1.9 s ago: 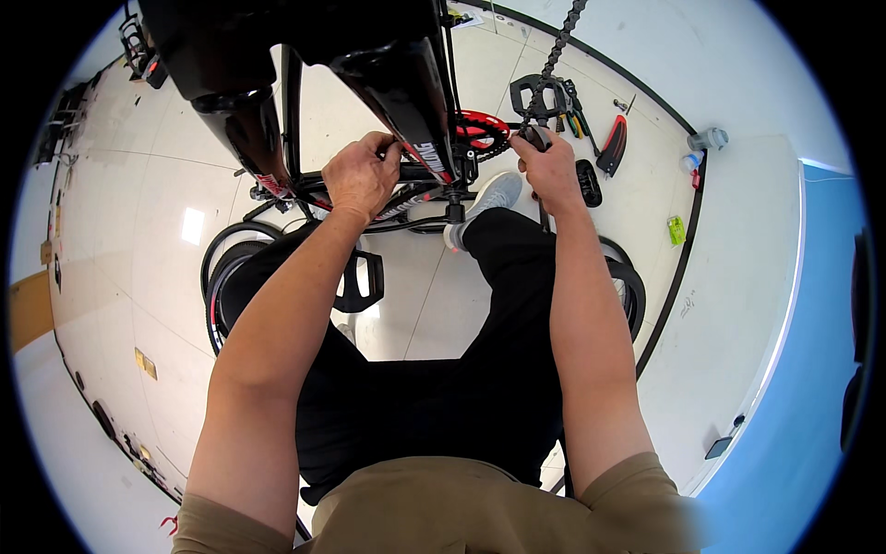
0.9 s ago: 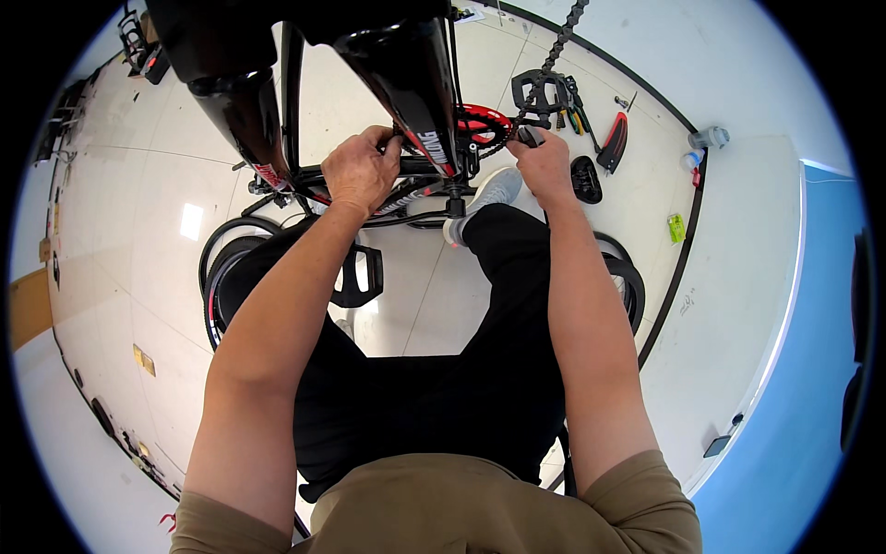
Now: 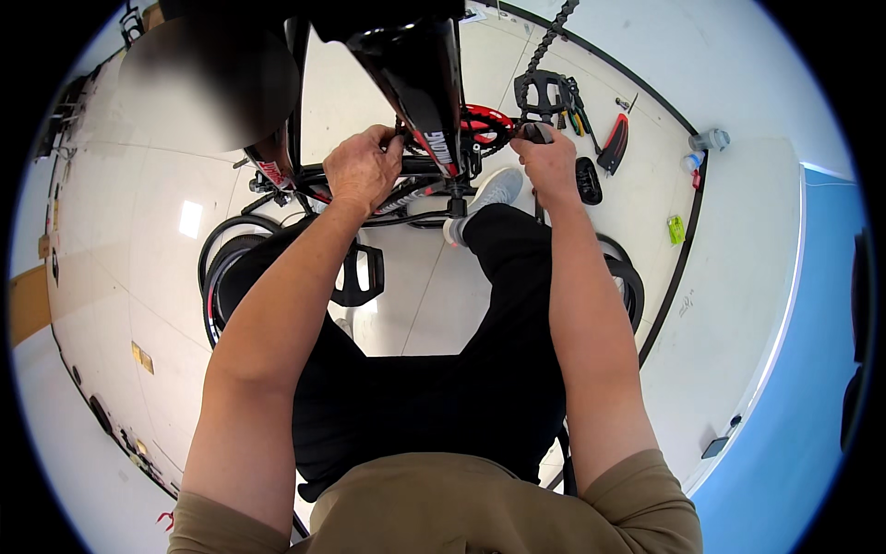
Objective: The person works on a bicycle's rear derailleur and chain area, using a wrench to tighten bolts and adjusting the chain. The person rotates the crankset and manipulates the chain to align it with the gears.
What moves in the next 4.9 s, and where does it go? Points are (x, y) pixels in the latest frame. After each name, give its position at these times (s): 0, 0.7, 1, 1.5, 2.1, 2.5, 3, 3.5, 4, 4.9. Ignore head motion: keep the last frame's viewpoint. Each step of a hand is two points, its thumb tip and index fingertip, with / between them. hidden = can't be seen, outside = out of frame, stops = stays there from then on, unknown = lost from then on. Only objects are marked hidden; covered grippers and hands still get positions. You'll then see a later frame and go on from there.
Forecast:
flat metal wrench: (537, 173) (529, 194) (527, 187) (532, 183) (536, 183) (535, 179) (535, 133) (539, 133) (546, 134) (552, 134)
bicycle chain: (536, 64) (536, 63) (529, 62) (533, 62) (532, 64) (528, 63) (530, 53) (532, 51) (540, 50) (540, 42)
right hand: (514, 140)/(516, 137) (513, 142)/(515, 132) (515, 126)/(518, 122) (520, 124)/(523, 121) (518, 125)/(519, 121) (518, 125)/(518, 121) (506, 129)/(510, 122) (513, 127)/(516, 124) (520, 123)/(518, 124) (535, 119)/(533, 113)

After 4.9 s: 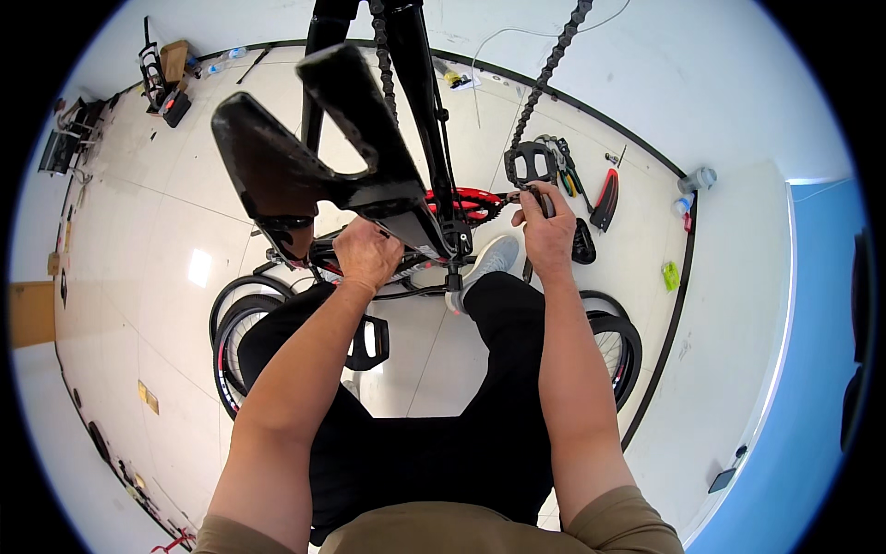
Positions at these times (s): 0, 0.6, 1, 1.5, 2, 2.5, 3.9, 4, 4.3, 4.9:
flat metal wrench: (540, 208) (550, 205) (542, 202) (539, 201) (538, 201) (511, 254) (513, 250) (514, 251) (519, 252) (523, 239)
bicycle chain: (526, 118) (535, 121) (510, 131) (512, 133) (514, 130) (534, 127) (510, 139) (517, 133) (524, 133) (514, 139)

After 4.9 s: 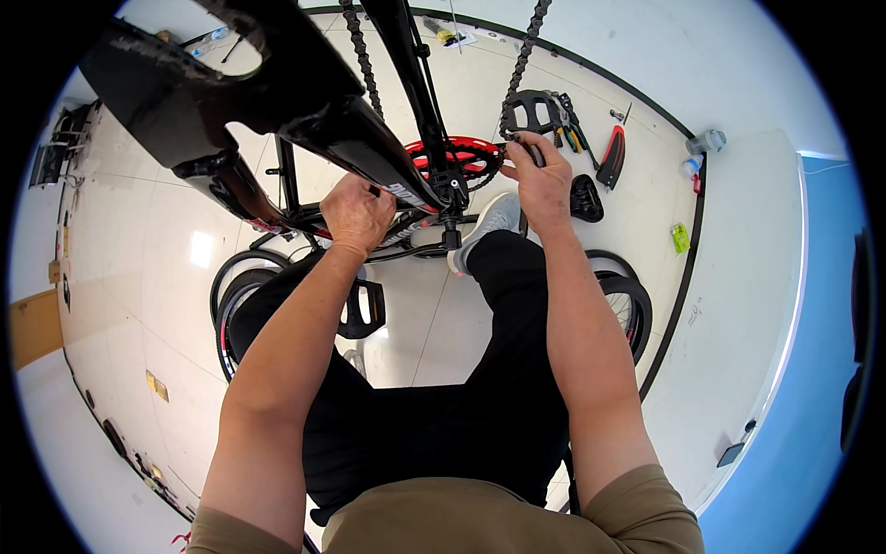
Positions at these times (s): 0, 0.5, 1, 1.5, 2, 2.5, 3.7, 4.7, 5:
flat metal wrench: (526, 194) (531, 158) (526, 228) (525, 164) (530, 157) (506, 162) (519, 173) (505, 235) (511, 241)
bicycle chain: (512, 89) (507, 92) (524, 85) (499, 99) (504, 86) (497, 99) (506, 97) (496, 97) (495, 96)
right hand: (510, 145)/(510, 136) (506, 149)/(506, 137) (513, 157)/(510, 150) (493, 159)/(503, 145) (515, 149)/(518, 148) (494, 162)/(495, 161) (508, 164)/(502, 167) (512, 160)/(506, 164) (515, 156)/(501, 166)

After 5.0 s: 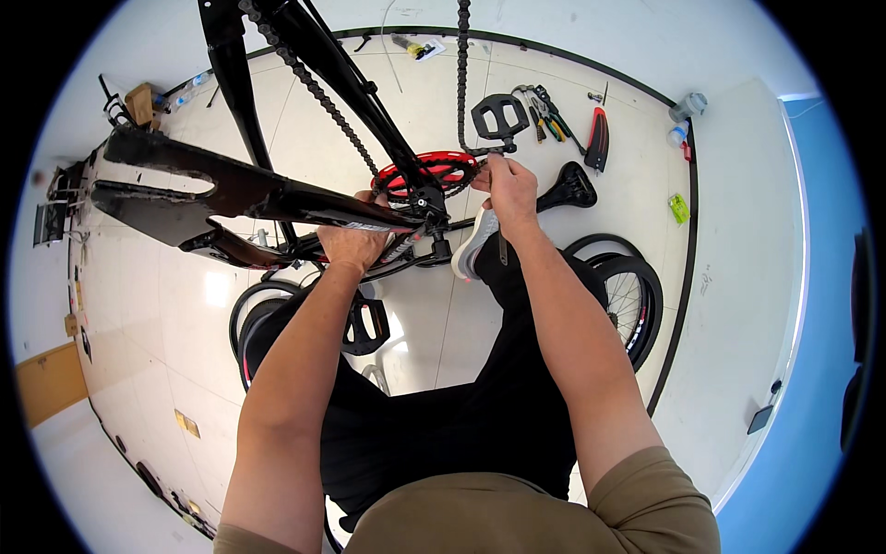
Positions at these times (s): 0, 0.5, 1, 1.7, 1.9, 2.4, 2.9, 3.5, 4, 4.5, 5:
flat metal wrench: (501, 238) (503, 241) (488, 231) (499, 243) (501, 243) (492, 236) (484, 231) (483, 227) (493, 239) (496, 173) (503, 231)
bicycle chain: (461, 102) (483, 92) (480, 89) (464, 102) (464, 103) (466, 101) (465, 102) (467, 98) (474, 95) (460, 104) (465, 101)
right hand: (490, 157)/(480, 168) (487, 157)/(478, 168) (488, 153)/(485, 162) (479, 157)/(478, 161) (481, 156)/(478, 159) (480, 156)/(477, 158) (480, 150)/(480, 157) (481, 150)/(481, 155) (481, 148)/(480, 153) (478, 166)/(473, 159) (476, 160)/(475, 150)

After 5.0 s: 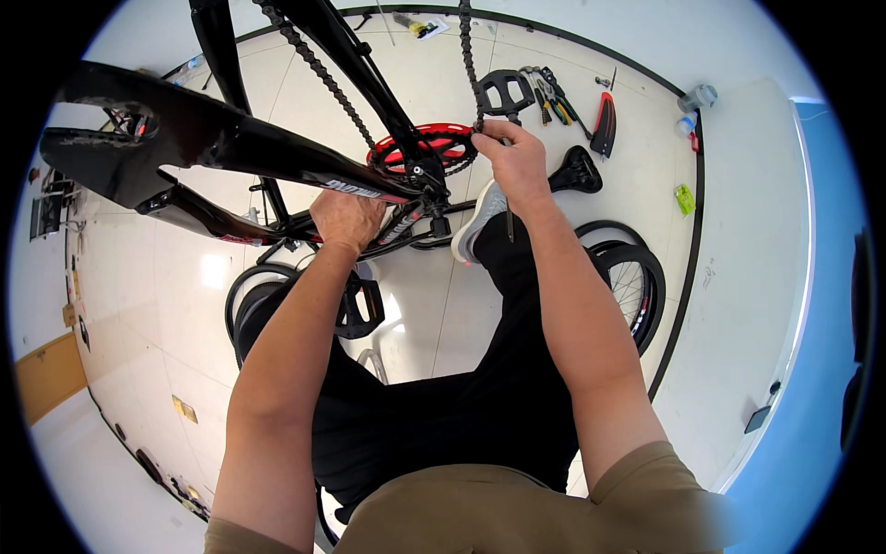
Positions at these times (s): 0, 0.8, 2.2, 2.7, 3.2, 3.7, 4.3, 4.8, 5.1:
flat metal wrench: (508, 215) (507, 207) (504, 194) (510, 192) (516, 208) (485, 157) (485, 163) stops
bicycle chain: (472, 78) (486, 72) (466, 84) (469, 80) (493, 69) (462, 92) stops
right hand: (482, 139)/(481, 129) (485, 133)/(486, 131) (502, 124)/(494, 120) (510, 122)/(504, 115) (506, 127)/(507, 130) (472, 157)/(476, 155) stops

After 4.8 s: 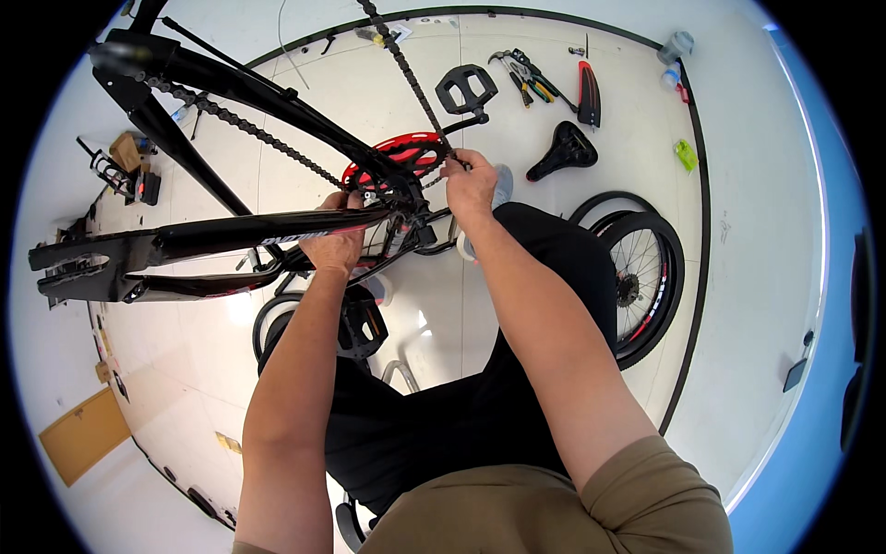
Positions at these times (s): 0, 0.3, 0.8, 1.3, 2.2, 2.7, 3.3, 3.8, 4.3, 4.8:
flat metal wrench: (464, 165) (463, 164) (461, 167) (465, 163) (464, 162) (466, 161) (463, 165) (461, 166) (480, 153) (509, 188)
bicycle chain: (422, 100) (423, 100) (426, 102) (439, 109) (435, 104) (436, 105) (437, 108) (436, 106) (434, 102) (434, 88)
right hand: (449, 160)/(448, 155) (450, 159)/(449, 155) (447, 163)/(447, 156) (449, 161)/(449, 156) (448, 163)/(449, 155) (451, 162)/(452, 155) (451, 163)/(451, 155) (447, 164)/(449, 159) (461, 154)/(460, 137) (465, 144)/(461, 136)

